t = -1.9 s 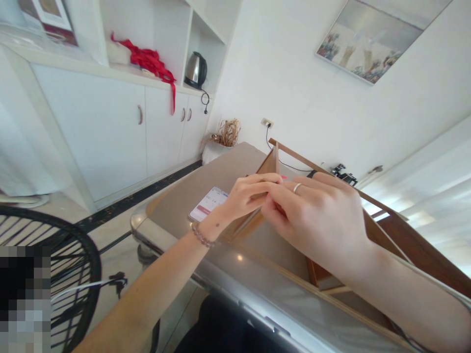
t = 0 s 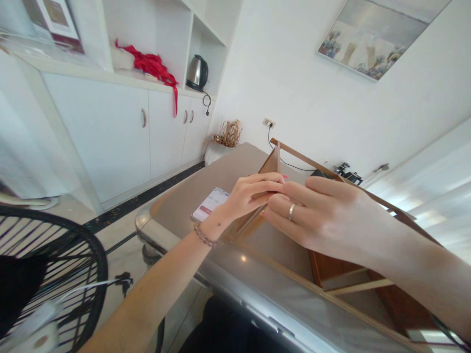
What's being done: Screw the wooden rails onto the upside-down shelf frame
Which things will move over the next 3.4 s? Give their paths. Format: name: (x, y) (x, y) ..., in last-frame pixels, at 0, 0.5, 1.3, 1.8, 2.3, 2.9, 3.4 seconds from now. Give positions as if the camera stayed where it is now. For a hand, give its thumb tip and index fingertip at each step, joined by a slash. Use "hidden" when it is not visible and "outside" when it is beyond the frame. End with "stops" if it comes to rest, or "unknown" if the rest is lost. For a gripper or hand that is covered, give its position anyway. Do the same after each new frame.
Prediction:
right hand: (278, 205)/(281, 215) (275, 202)/(261, 172) (278, 205)/(295, 182) (271, 202)/(278, 207) (279, 203)/(274, 226) (283, 206)/(270, 234) (283, 203)/(279, 233)

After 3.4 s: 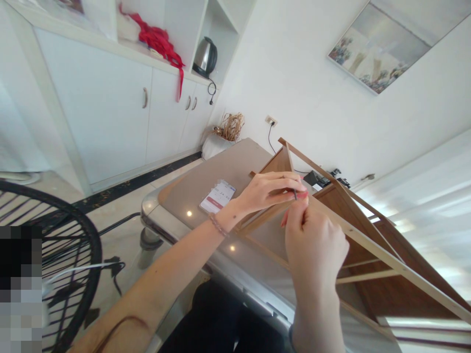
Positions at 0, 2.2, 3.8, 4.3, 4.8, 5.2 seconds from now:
small metal hex key: (295, 195) hidden hidden hidden hidden (284, 258)
left hand: (294, 198)/(304, 192) (237, 204)/(236, 205) (234, 208)/(231, 202) (239, 202)/(232, 202) (235, 244)/(230, 241) (232, 250)/(231, 247)

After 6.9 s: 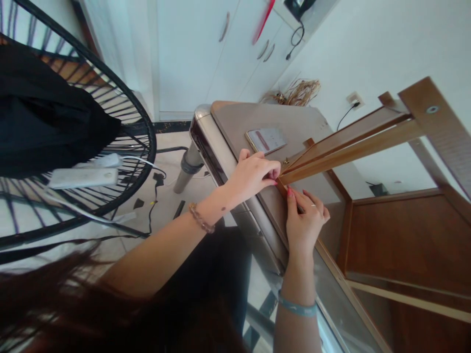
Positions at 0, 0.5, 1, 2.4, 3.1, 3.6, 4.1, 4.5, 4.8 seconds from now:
wooden shelf frame: (401, 235) (400, 233) (399, 231) (400, 252) (400, 250) (397, 254) (398, 258) (399, 257) (407, 265)
left hand: (277, 183)/(273, 179) (278, 181)/(279, 167) (276, 186)/(275, 176) (272, 195)/(268, 179) (271, 196)/(265, 180) (267, 202)/(262, 186) (267, 202)/(262, 187) (267, 201)/(261, 188) (263, 202)/(263, 188)
right hand: (291, 193)/(287, 189) (291, 193)/(286, 191) (290, 197)/(284, 192) (402, 308)/(394, 303) (371, 280)/(351, 290) (369, 293)/(352, 309) (368, 292)/(353, 307) (372, 299)/(394, 312) (347, 321)/(360, 309)

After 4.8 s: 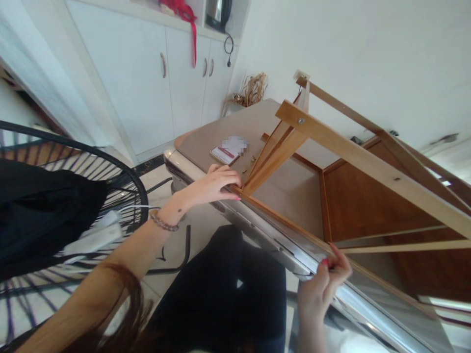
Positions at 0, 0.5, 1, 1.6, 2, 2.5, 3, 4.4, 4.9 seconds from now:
small metal hex key: (333, 267) (262, 243) (218, 267) (244, 218) (239, 220) hidden hidden (240, 200) (239, 199)
left hand: (240, 202)/(238, 190) (218, 239)/(227, 228) unknown
right hand: (326, 261)/(334, 249) (277, 255)/(286, 219) (244, 254)/(234, 217) (247, 225)/(241, 230) (239, 227)/(235, 236) (236, 217)/(235, 236) (231, 217)/(236, 230) (237, 211)/(239, 224) (238, 211)/(239, 225)

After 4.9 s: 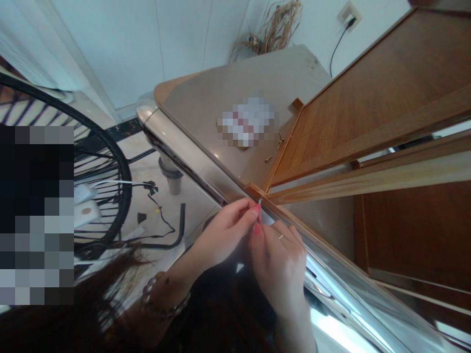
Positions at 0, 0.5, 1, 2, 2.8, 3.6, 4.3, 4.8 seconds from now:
small metal hex key: (259, 208) (258, 211) (257, 211) (258, 208) (258, 206) (251, 216) (258, 204) (258, 203)
left hand: (262, 208)/(256, 222) (268, 206)/(260, 223) (268, 204)/(259, 222) (262, 214)/(257, 235) (264, 214)/(259, 239) (247, 217)/(238, 249) (249, 216)/(239, 234) (253, 222)/(244, 226)
right hand: (258, 229)/(256, 248) (257, 229)/(254, 250) (251, 226)/(253, 245) (251, 230)/(247, 235) (257, 205)/(245, 218) (260, 202)/(241, 207) (256, 205)/(248, 224) (257, 207)/(250, 227)

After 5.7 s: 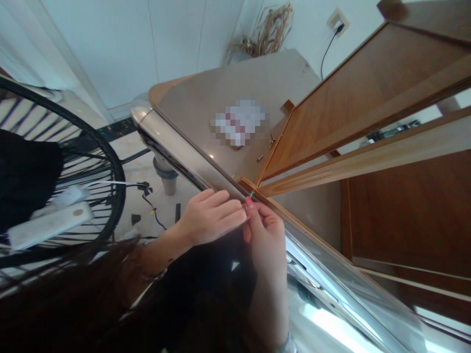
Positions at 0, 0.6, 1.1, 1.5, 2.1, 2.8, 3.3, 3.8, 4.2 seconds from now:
left hand: (241, 213)/(234, 216) (244, 213)/(239, 212) (236, 216)/(228, 216) (241, 196)/(237, 219) (250, 208)/(253, 218) (255, 205)/(247, 217) (235, 215)/(222, 229) (239, 211)/(227, 224) (244, 211)/(229, 220)
right hand: (247, 200)/(242, 221) (257, 206)/(245, 227) (244, 213)/(238, 221) (246, 213)/(229, 233) (249, 210)/(230, 233) (243, 212)/(230, 237) (242, 210)/(222, 227) (242, 213)/(234, 218) (239, 219)/(240, 221)

